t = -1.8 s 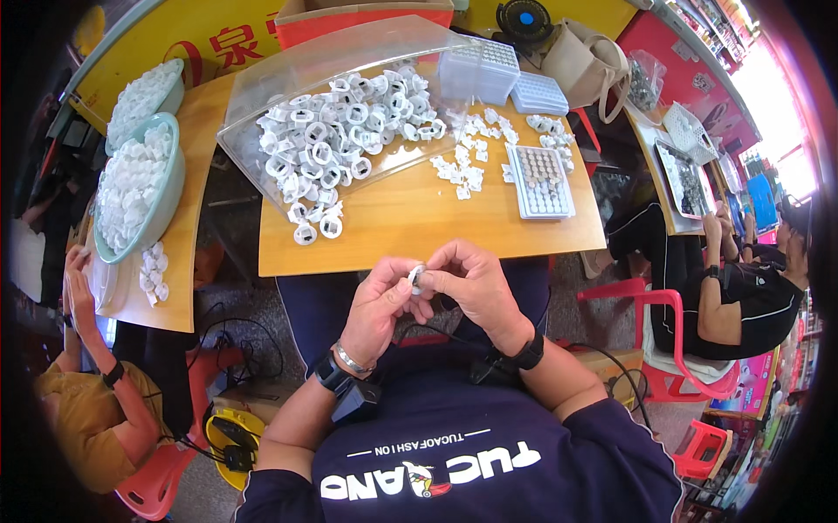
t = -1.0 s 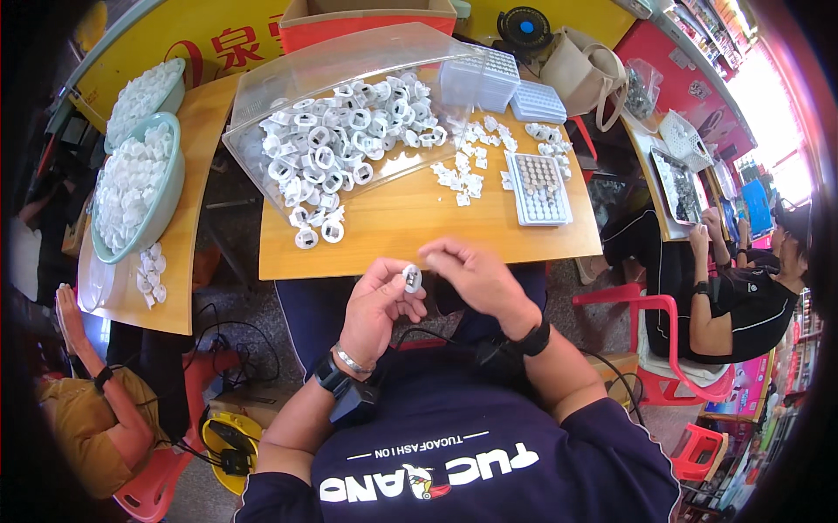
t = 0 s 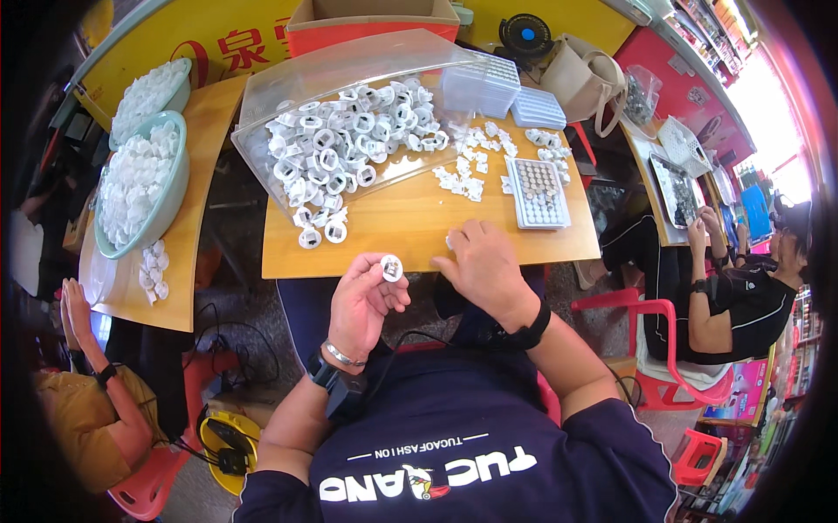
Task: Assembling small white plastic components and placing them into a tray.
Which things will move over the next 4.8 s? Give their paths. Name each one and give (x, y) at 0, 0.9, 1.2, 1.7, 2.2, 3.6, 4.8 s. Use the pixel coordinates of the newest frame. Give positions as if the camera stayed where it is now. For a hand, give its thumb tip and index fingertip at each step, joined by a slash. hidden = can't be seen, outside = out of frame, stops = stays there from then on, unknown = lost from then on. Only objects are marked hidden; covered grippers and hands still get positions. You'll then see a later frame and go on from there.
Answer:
white round plastic housing: (390, 268) (391, 269) (391, 269) (410, 280) (404, 277) stops
small white plastic cover: (449, 242) (441, 262) (428, 259) (403, 252) (424, 253) (405, 273) (403, 269)
right hand: (442, 261)/(458, 244) (454, 275)/(445, 256) (452, 266)/(450, 256) (414, 254)/(412, 254) (431, 253)/(427, 248) (409, 275)/(411, 268) (412, 272)/(414, 266)

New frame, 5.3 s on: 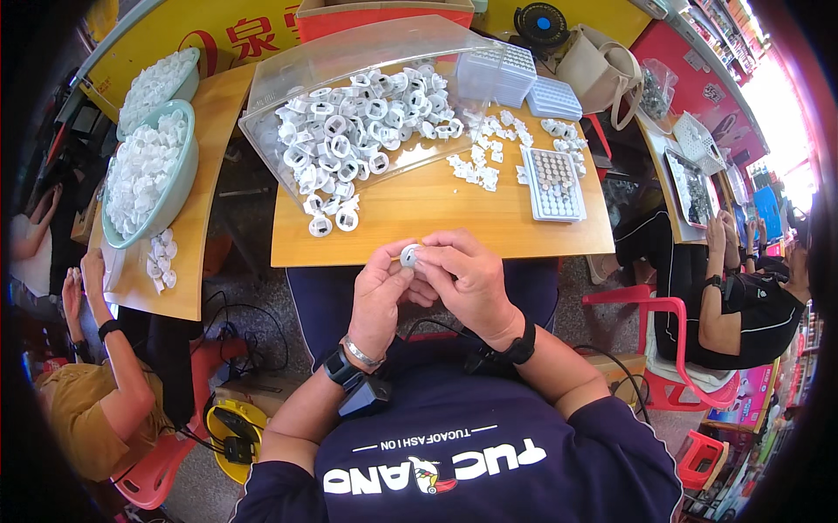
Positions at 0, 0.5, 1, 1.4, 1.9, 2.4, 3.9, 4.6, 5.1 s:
white round plastic housing: (410, 256) (413, 260) (414, 260) (410, 256) (417, 259) (416, 259) (419, 260) (421, 270) (419, 267)
left hand: (408, 266)/(416, 246) (409, 267)/(417, 250) (408, 268)/(420, 252) (405, 270)/(412, 245) (410, 275)/(419, 248) (411, 273)/(420, 250) (416, 273)/(424, 248) (416, 276)/(431, 259) (418, 278)/(424, 249)

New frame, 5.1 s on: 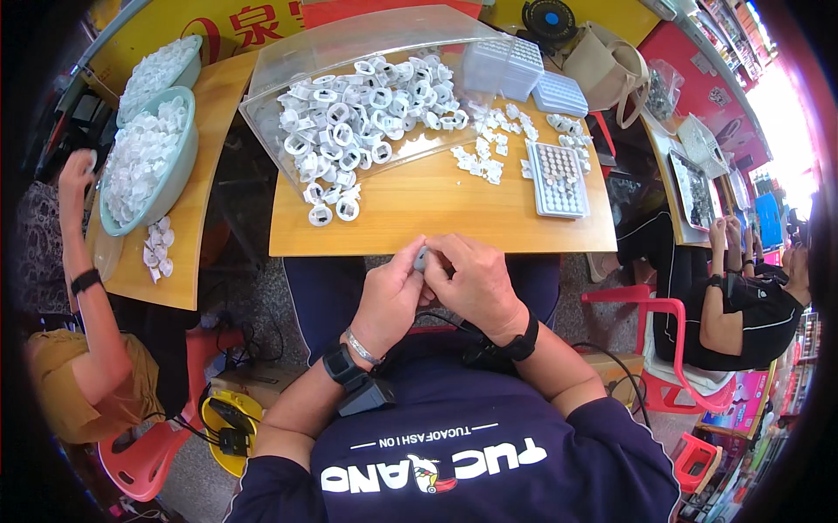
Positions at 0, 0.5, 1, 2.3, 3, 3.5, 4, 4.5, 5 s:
white round plastic housing: (420, 259) (426, 260) (415, 253) (518, 0) hidden hidden hidden hidden hidden
left hand: (419, 270)/(426, 241) (420, 273)/(426, 240) (412, 260)/(421, 240) (445, 190)/(451, 166) (404, 203)/(413, 189) (351, 222)/(365, 209) (348, 219)/(362, 208) (343, 223)/(358, 211) (346, 228)/(359, 213)
right hand: (433, 256)/(432, 242) (433, 263)/(433, 248) (426, 263)/(424, 248) outside (567, 49)/(556, 48) (447, 165)/(447, 158) (431, 173)/(423, 146) (430, 177)/(428, 168) (413, 176)/(407, 159)

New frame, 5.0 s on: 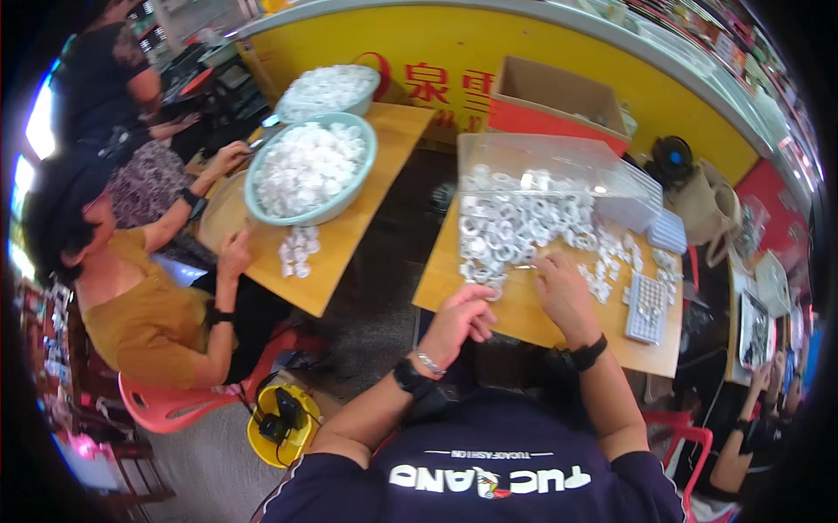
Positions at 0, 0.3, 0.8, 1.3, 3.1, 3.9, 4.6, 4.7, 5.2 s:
white round plastic housing: (525, 255) (525, 255) (526, 255) (527, 251) (516, 304) (521, 316) (546, 326) (550, 329) (544, 335)
silver button battery: hidden hidden hidden hidden hidden hidden (569, 318) (551, 323) (538, 333)
left hand: (482, 305)/(493, 295) (468, 302)/(481, 295) (467, 303)/(479, 296) (467, 303)/(480, 296) (497, 297)/(509, 295) (499, 300)/(518, 311) (525, 310)/(544, 318) (528, 313)/(547, 320) (530, 324)/(544, 328)
right hand: (541, 278)/(539, 263) (555, 281)/(555, 272) (526, 269)/(533, 250) (520, 260)/(529, 249) (617, 302)/(624, 293) (647, 313)/(650, 316) (574, 319)/(580, 315) (556, 325)/(565, 320) (544, 338)/(546, 332)

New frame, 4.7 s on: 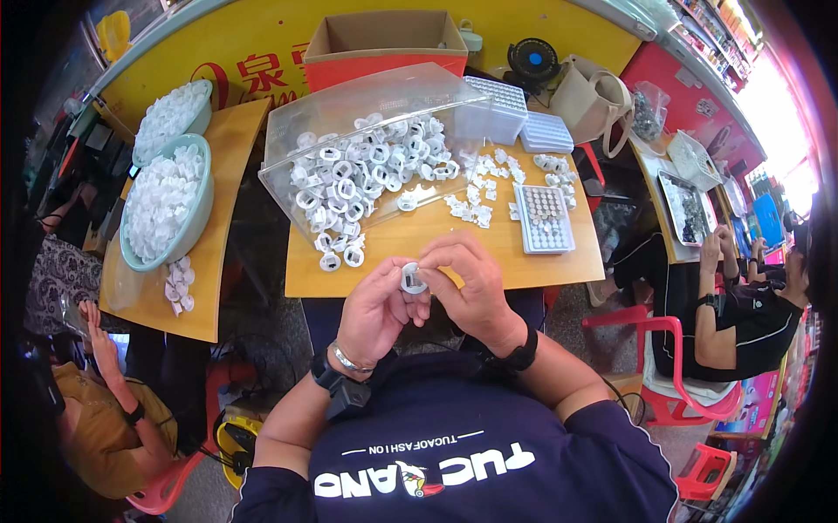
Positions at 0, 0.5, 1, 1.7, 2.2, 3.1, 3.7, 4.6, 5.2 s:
white round plastic housing: (412, 278) (416, 286) (407, 275) (314, 250) (281, 251) (376, 265) (283, 237) (364, 262) (375, 280)
silver button battery: hidden hidden hidden hidden hidden (413, 265) (396, 264) (369, 261) (379, 280)
left hand: (391, 268)/(418, 268) (402, 278)/(421, 277) (389, 267)/(411, 268) (297, 245)/(315, 235) (264, 249)/(283, 236) (354, 258)/(377, 255) (262, 237)/(284, 227) (348, 256)/(366, 252) (359, 273)/(378, 272)
right hand: (426, 271)/(432, 264) (423, 288)/(424, 281) (438, 280)/(433, 269) (557, 231)/(559, 227) (551, 224)/(554, 222) (419, 269)/(416, 259) (677, 260)/(664, 198) (380, 267)/(373, 258) (389, 285)/(386, 279)

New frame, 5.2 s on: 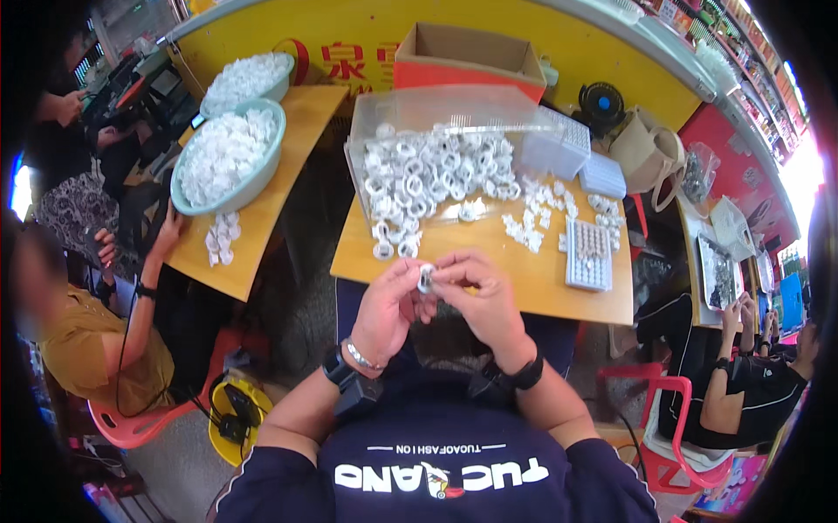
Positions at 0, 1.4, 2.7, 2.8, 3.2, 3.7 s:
white round plastic housing: (427, 277) (434, 294) stops
left hand: (413, 267)/(430, 270) (424, 284)/(441, 286) (415, 284)/(429, 288) stops

